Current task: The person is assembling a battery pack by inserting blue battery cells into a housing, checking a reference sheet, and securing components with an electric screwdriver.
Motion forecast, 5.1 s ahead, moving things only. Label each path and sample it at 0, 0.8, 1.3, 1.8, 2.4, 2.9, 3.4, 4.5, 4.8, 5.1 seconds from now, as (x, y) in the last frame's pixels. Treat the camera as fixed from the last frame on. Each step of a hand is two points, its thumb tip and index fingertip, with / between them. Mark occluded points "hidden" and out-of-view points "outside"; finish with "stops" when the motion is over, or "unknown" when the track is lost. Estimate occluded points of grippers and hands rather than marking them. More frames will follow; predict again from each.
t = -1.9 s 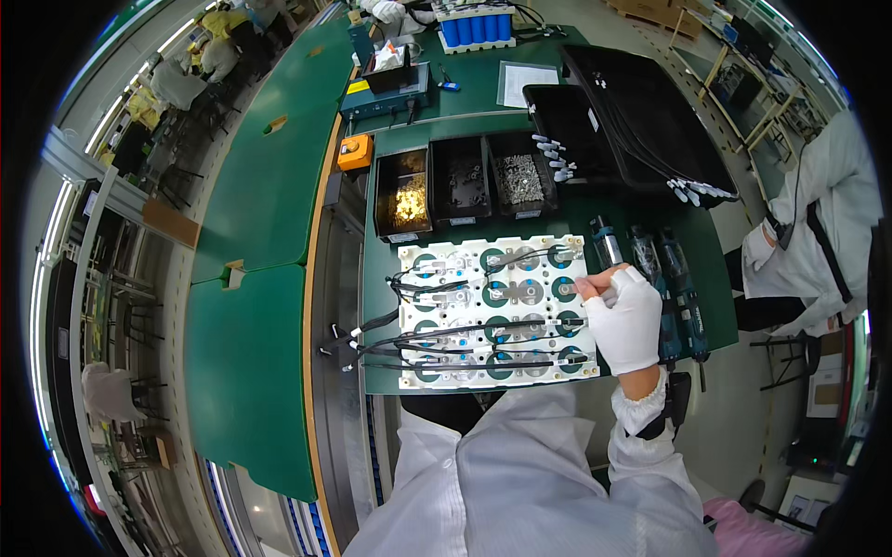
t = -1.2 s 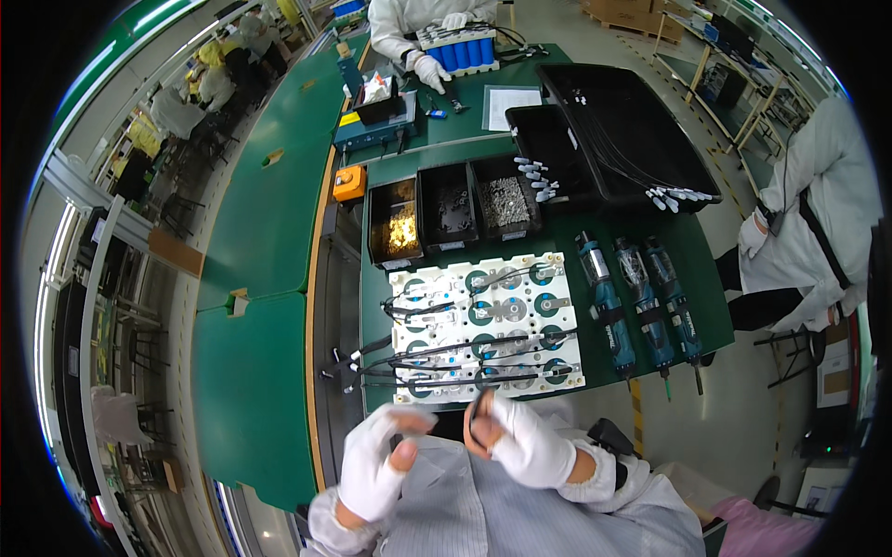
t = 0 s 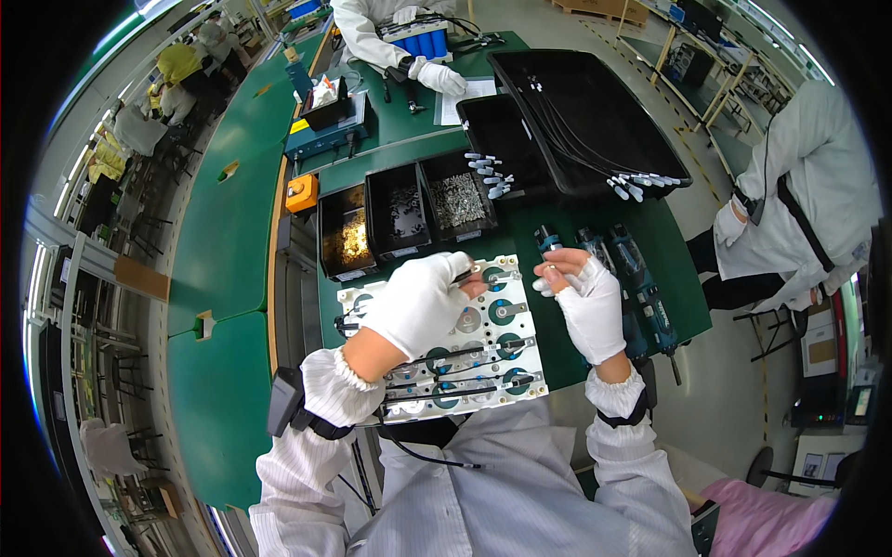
black cable with ring terminal: (390, 437) (384, 398) (384, 398) (382, 396) (362, 386) (379, 421) (400, 448) stops
left hand: (475, 285)/(471, 280) (488, 278)/(482, 294) (488, 289)/(485, 297) (485, 299)/(482, 297) (417, 258)/(413, 262) (437, 318)/(462, 285) (485, 325)/(477, 319) (497, 316)/(494, 313) (483, 321)/(490, 311) (483, 317)/(487, 309)
right hand: (549, 270)/(546, 262) (520, 276)/(520, 267) (515, 280)/(517, 266) (517, 289)/(511, 283) (523, 291)/(522, 281) (494, 290)/(492, 276) (522, 305)/(523, 298) (548, 304)/(529, 297) (546, 304)/(528, 302) (544, 304)/(525, 304)

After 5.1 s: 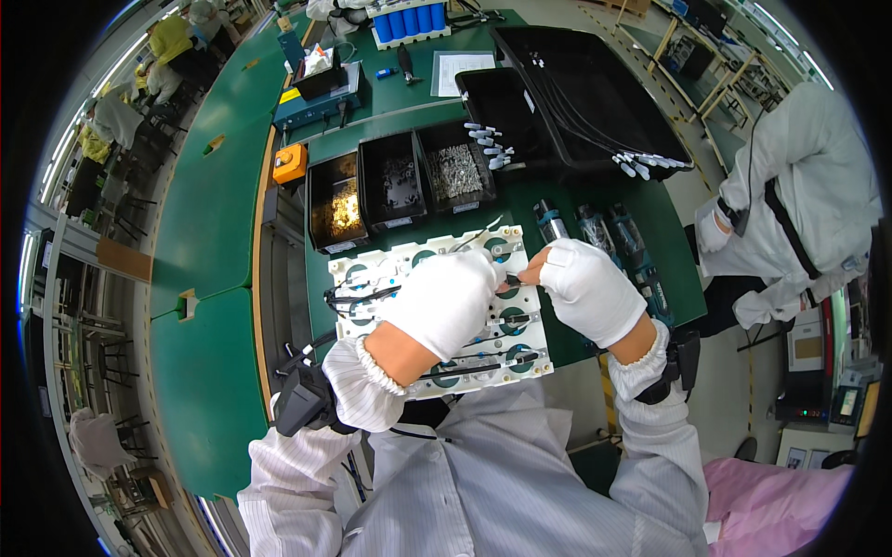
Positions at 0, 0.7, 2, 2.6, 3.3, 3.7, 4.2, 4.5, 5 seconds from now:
black cable with ring terminal: (397, 432) (394, 308) (394, 299) stops
black cable with ring terminal: hidden hidden hidden hidden (83, 407) (372, 279) (390, 265) (480, 225) (478, 232)
left hand: (485, 290)/(490, 283) (324, 317)/(311, 330) unknown
right hand: (550, 279)/(530, 277) (544, 282)/(541, 272) (538, 251)/(553, 242) (529, 233)/(527, 225) (496, 238)/(511, 228) (515, 251)/(525, 246) (530, 245)/(525, 240) (547, 238)/(544, 229) (524, 241)/(519, 228)

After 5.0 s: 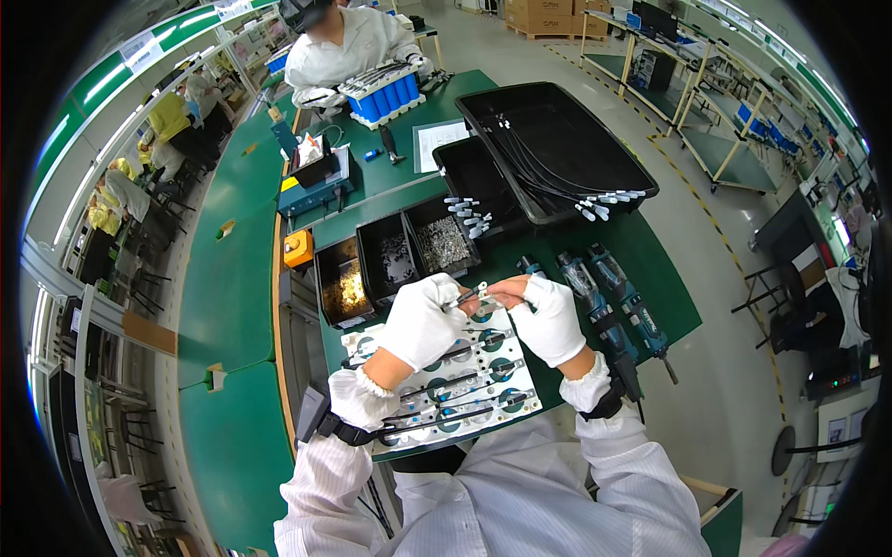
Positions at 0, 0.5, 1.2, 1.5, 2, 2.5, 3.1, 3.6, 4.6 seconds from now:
black cable with ring terminal: (460, 298) (463, 282) (370, 352) (378, 350) (376, 350) (379, 350) (377, 350) (391, 352) (389, 350)
teal electric screwdriver: (531, 267) (531, 267) (531, 267) (531, 267) (531, 267) (531, 267) (531, 267) (578, 321) (548, 191)
left hand: (476, 305)/(465, 303) (457, 288)/(459, 284) (461, 302)/(468, 296) (473, 317)/(477, 310) (489, 318)/(481, 311) (487, 315)/(483, 308) (487, 315)/(479, 313) (487, 316)/(490, 309) (494, 316)/(490, 310)
right hand: (501, 299)/(494, 288) (498, 296)/(493, 281) (509, 294)/(494, 287) (521, 303)/(503, 298) (512, 303)/(507, 298) (520, 305)/(502, 299) (529, 313)/(549, 310) (593, 354)/(576, 343) (519, 248)/(506, 235)

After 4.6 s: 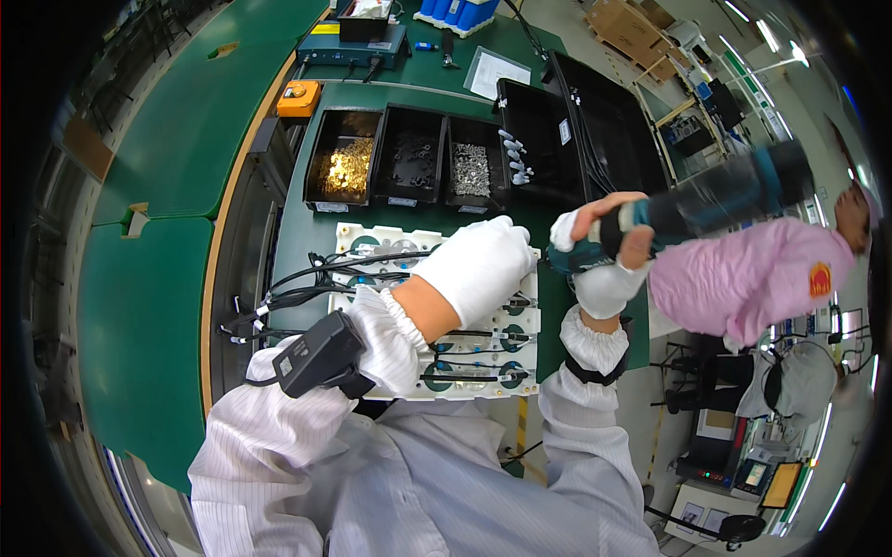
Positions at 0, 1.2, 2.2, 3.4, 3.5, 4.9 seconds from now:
battery pack with blue cells and white housing: (438, 313) (438, 313) (437, 302) (446, 249) (442, 251) (439, 317)
black cable with ring terminal: (369, 260) (390, 257) (393, 237) hidden hidden hidden
teal electric screwdriver: (683, 209) (584, 284) (559, 320) stops
left hand: (516, 276)/(512, 268) (323, 248)/(321, 223) (354, 245)/(357, 218) (372, 248)/(366, 253) (368, 252)/(359, 258) (309, 336)/(309, 358)
right hand: (649, 244)/(606, 213) (561, 307)/(579, 300) (491, 369)/(505, 339) (524, 252)/(531, 276) (543, 267)/(532, 275) (615, 297)/(630, 296)

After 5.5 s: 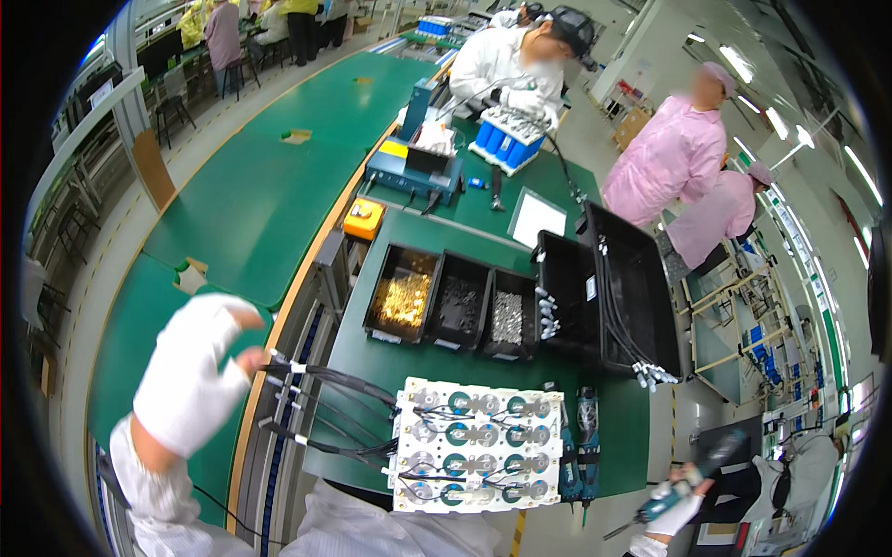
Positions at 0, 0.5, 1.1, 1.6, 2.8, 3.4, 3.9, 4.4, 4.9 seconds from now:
teal electric screwdriver: (690, 478) (641, 373) (526, 361) (575, 364) (552, 510) (564, 550) outside (642, 451) (617, 444)
left hand: (261, 362)/(252, 328) (409, 416)/(402, 389) (411, 409)/(426, 385) (396, 413)/(426, 377) (396, 469)/(433, 454) (394, 483)/(410, 474) (387, 481)/(412, 467) (416, 490)/(426, 477) (399, 460)/(394, 459)
right hand: (712, 478)/(689, 469) (666, 402)/(592, 326) (572, 396)/(462, 336) (604, 408)/(521, 323) (499, 521)/(492, 454) (474, 542)/(480, 511) outside/(660, 503) (633, 464)/(646, 463) (447, 498)/(454, 482)

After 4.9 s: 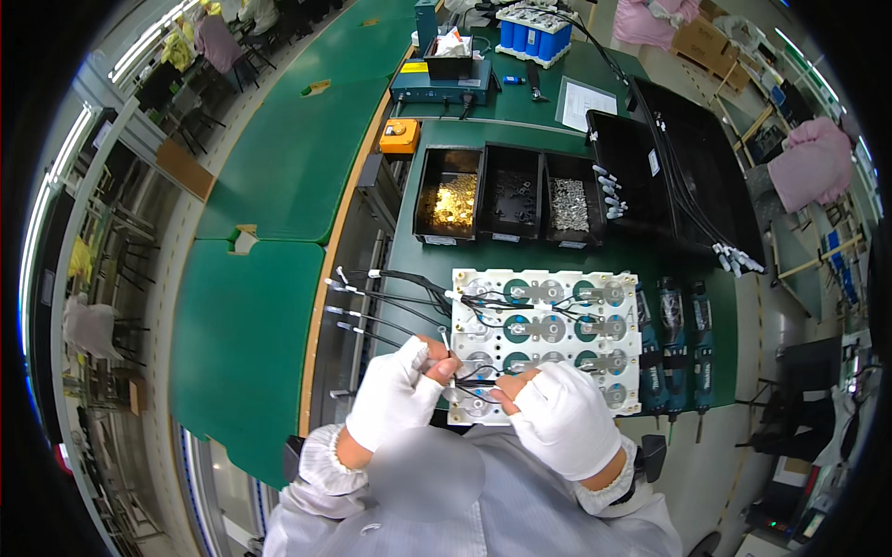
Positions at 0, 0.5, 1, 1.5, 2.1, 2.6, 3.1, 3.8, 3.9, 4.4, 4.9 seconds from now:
small gold metal terminal: hidden hidden hidden hidden hidden hidden hidden (518, 354) (517, 361) (520, 379) (491, 387)
left hand: (450, 364)/(447, 365) (457, 357)/(440, 363) (461, 353)/(446, 361) (464, 349)/(447, 357) (434, 218)/(428, 217) (446, 207)/(445, 205) (450, 200)/(449, 200) (506, 363)/(506, 347) (507, 367)/(505, 350) (503, 380)/(507, 365) (473, 391)/(473, 388)
right hand: (504, 406)/(511, 386) (505, 405)/(500, 396) (496, 415)/(488, 397) (482, 410)/(490, 409) (474, 429)/(448, 409) (439, 415)/(443, 406) (463, 400)/(456, 380) (522, 372)/(536, 361) (527, 379)/(533, 359) (519, 387)/(528, 374) (496, 396)/(498, 393)

